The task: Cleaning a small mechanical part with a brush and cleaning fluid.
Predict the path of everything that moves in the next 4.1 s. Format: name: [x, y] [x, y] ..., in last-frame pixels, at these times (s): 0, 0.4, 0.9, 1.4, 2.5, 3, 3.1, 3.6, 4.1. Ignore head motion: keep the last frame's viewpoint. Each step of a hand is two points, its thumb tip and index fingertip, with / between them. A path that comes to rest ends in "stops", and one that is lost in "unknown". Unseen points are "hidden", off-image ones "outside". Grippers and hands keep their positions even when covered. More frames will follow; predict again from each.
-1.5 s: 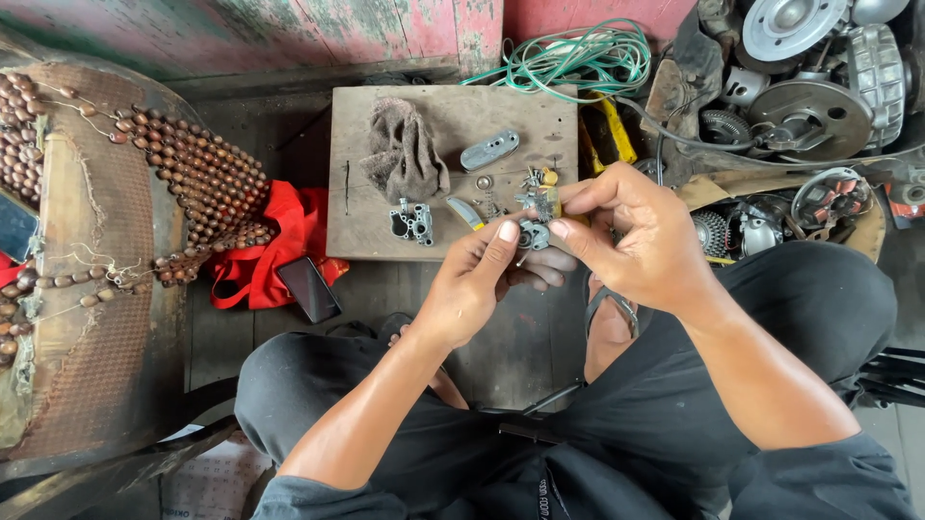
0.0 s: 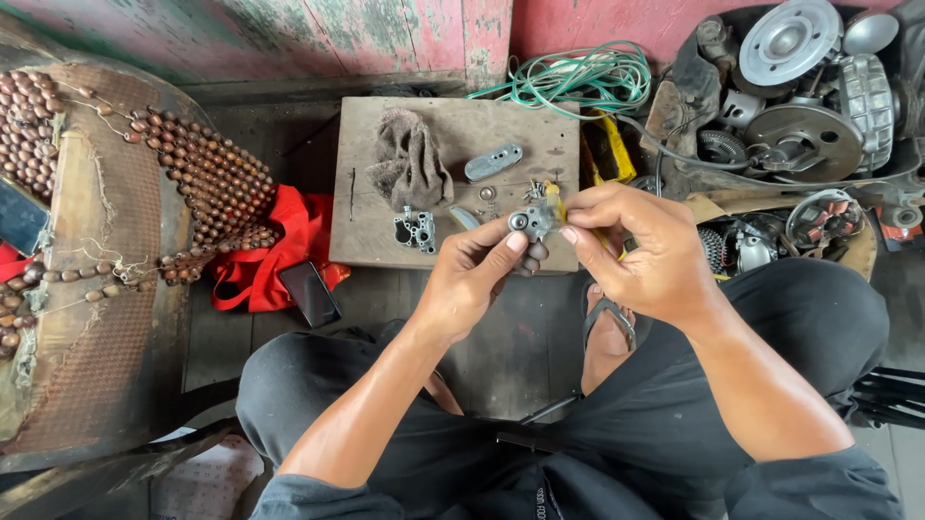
yellow-handled wire brush: [596, 234] [564, 219] [589, 250] [590, 249] [590, 241] [561, 240] [577, 253] [570, 249] [607, 228]
left hand: [518, 236]/[533, 216] [518, 233]/[530, 200] [518, 225]/[527, 195] [510, 230]/[515, 201] [510, 229]/[528, 195] [510, 231]/[526, 195] [512, 230]/[531, 196] [499, 227]/[518, 195] [495, 222]/[525, 188]
right hand: [571, 228]/[572, 222] [569, 235]/[573, 229] [565, 243]/[564, 240] [567, 244]/[561, 243] [563, 233]/[565, 239] [555, 241]/[565, 253] [553, 251]/[565, 260] [550, 240]/[563, 257] [583, 213]/[591, 225]

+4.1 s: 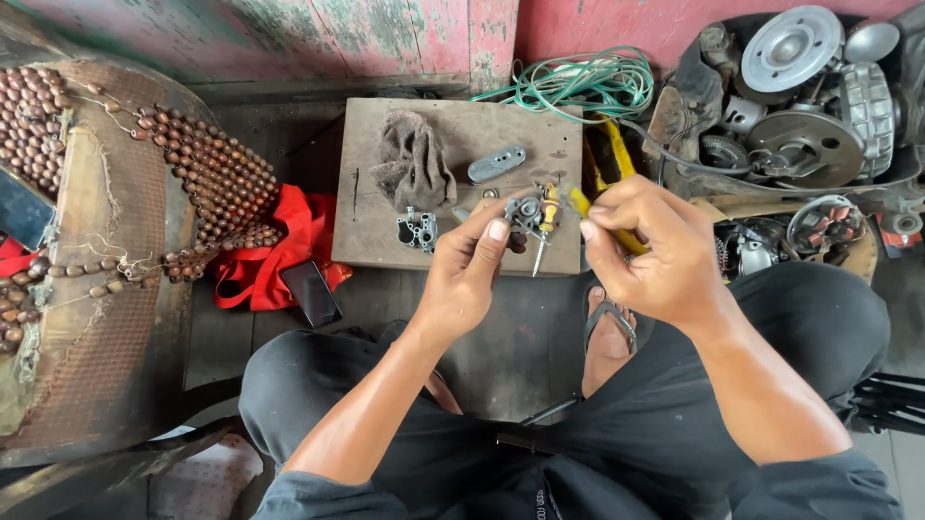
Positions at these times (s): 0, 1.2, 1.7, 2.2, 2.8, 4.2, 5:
yellow-handled wire brush: [613, 228] [608, 238] [609, 237] [611, 239] [596, 247] [589, 250] [587, 213]
left hand: [502, 221]/[531, 188] [523, 243]/[526, 192] [517, 231]/[529, 190] [523, 239]/[527, 200] [525, 238]/[531, 206] stops
right hand: [589, 213]/[597, 226] [582, 225]/[587, 238] [584, 224]/[588, 234] [588, 229]/[591, 236] [569, 238]/[579, 253] [561, 227]/[579, 246] [580, 212]/[591, 229]

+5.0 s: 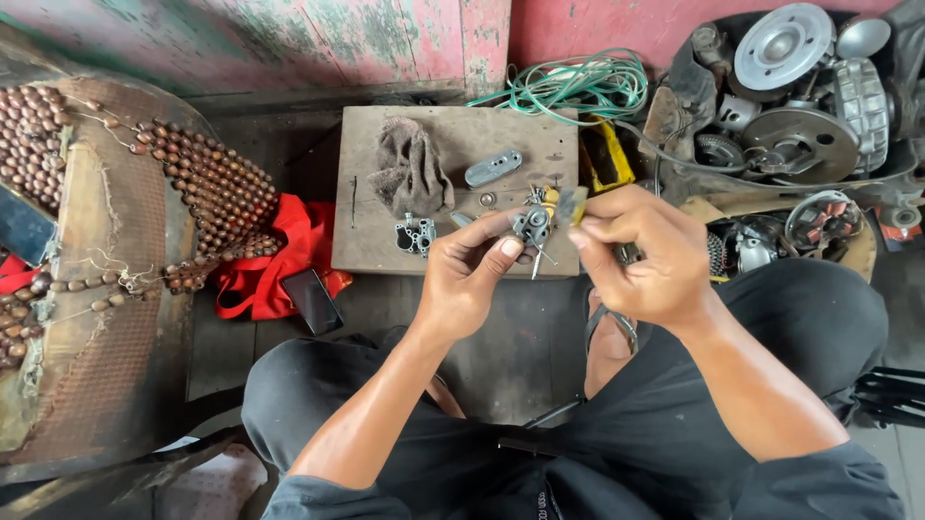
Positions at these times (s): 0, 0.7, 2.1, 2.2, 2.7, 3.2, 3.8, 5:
yellow-handled wire brush: [581, 217] [574, 243] [568, 243] [563, 250] [599, 212] [573, 250] stops
right hand: [573, 216]/[586, 233] [556, 234]/[578, 256] [555, 234]/[566, 252] [550, 240]/[562, 263] [589, 210]/[599, 222] [565, 235]/[574, 256] [561, 238]/[568, 256] [555, 242]/[562, 254]

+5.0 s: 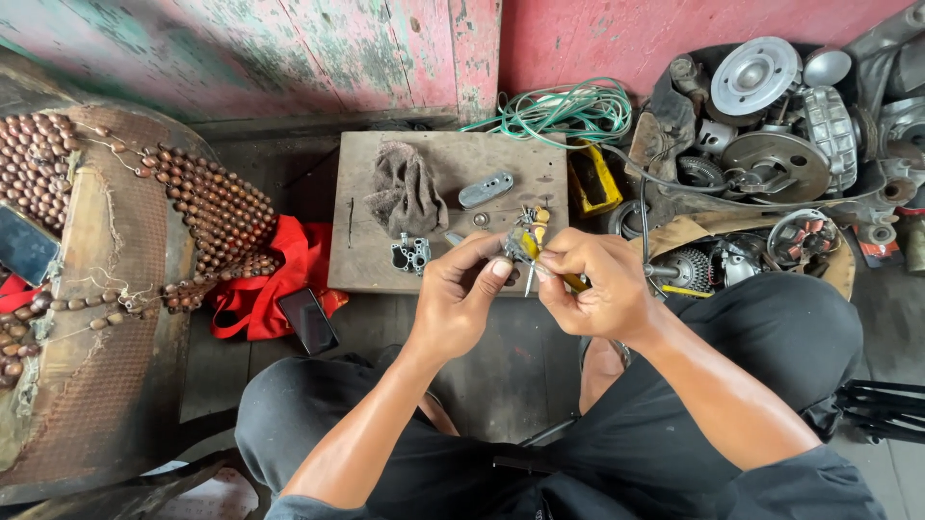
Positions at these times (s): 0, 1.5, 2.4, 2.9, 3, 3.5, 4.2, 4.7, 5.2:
yellow-handled wire brush: [561, 272] [566, 261] [617, 197] [598, 241] [595, 243] [592, 255] [567, 258] [613, 170] [567, 194]
small grey carburetor cover with thin rod: [516, 247] [513, 245] [533, 249] [516, 240] [514, 238] [514, 240] [512, 238] [493, 221] [448, 219]
left hand: [500, 259]/[517, 238] [508, 253]/[518, 225] [515, 263]/[531, 237] [499, 252]/[514, 225] [498, 252]/[513, 223] [499, 255]/[512, 226] [507, 260]/[508, 234] [490, 230]/[491, 216] [461, 221]/[451, 226]
right hand: [543, 258]/[550, 269] [543, 256]/[548, 256] [623, 173]/[631, 175] [572, 227]/[582, 226] [567, 233]/[576, 233] [574, 247]/[575, 245] [550, 246]/[559, 257] [618, 183]/[626, 190] [564, 192]/[569, 194]

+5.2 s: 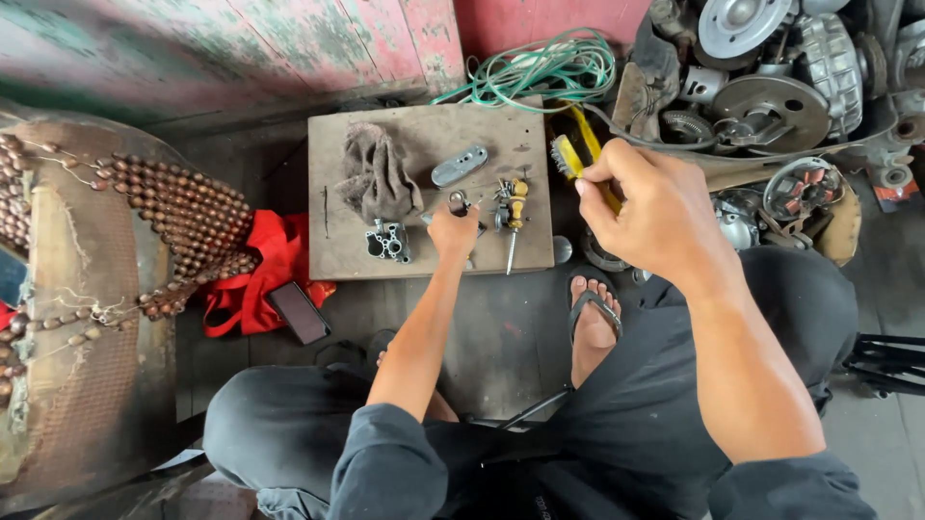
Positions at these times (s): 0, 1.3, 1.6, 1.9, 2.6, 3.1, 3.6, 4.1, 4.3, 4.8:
yellow-handled wire brush: [594, 181] [600, 190] [624, 164] [639, 191] [621, 217] [617, 225] [601, 227] [617, 201] [593, 215] [607, 207]
small metal valve with spring and brass tip: [502, 212] [483, 201] [525, 158] [549, 212] [553, 225] [556, 220] stops
left hand: [472, 205]/[462, 210] [487, 193]/[477, 194] [510, 186]/[510, 178] [524, 227]/[524, 218] [558, 248]/[538, 226] [559, 246]/[544, 216] [555, 247]/[543, 223] [543, 237]/[535, 216] stops
right hand: [590, 178]/[596, 181] [593, 194]/[596, 196] [631, 162]/[638, 157] [638, 189]/[650, 181] [606, 227]/[622, 208] [598, 227]/[616, 218] [587, 219]/[595, 238] [608, 200]/[614, 208] [589, 212]/[594, 223] [602, 205]/[612, 223]

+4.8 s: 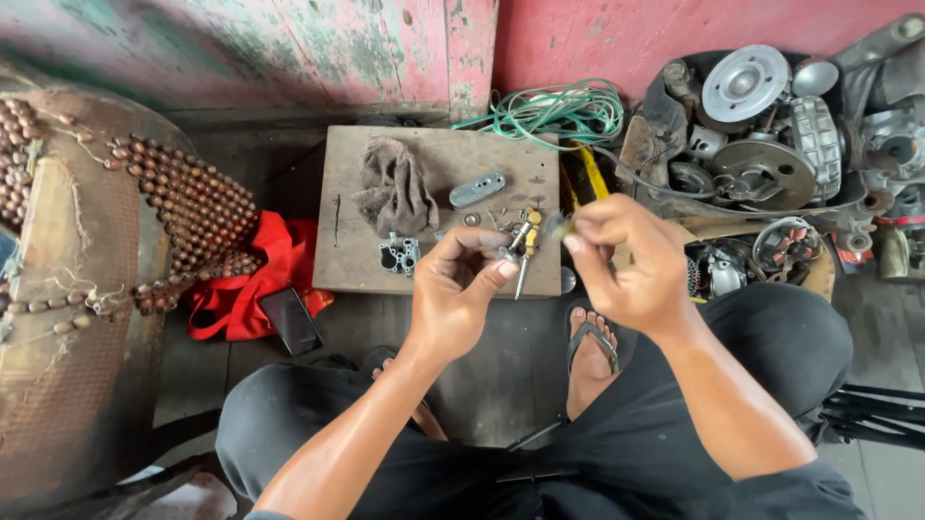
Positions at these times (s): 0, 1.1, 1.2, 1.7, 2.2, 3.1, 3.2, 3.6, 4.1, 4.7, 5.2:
left hand: [510, 262]/[504, 241] [523, 271]/[510, 256] [523, 269]/[510, 254] [524, 274]/[511, 258] [525, 273]/[515, 261] [524, 268]/[510, 251] [522, 269]/[509, 249] [528, 267]/[509, 221] [522, 267]/[518, 238] [514, 260]/[483, 237] [513, 259]/[505, 237]
right hand: [570, 226]/[581, 244] [573, 221]/[575, 226] [572, 231]/[578, 237] [577, 220]/[581, 228] [561, 238]/[563, 250] [570, 240]/[570, 248] [567, 230]/[570, 241] [572, 239]/[577, 239] [571, 244]/[576, 240] [577, 239]/[579, 253] [576, 250]/[586, 239]

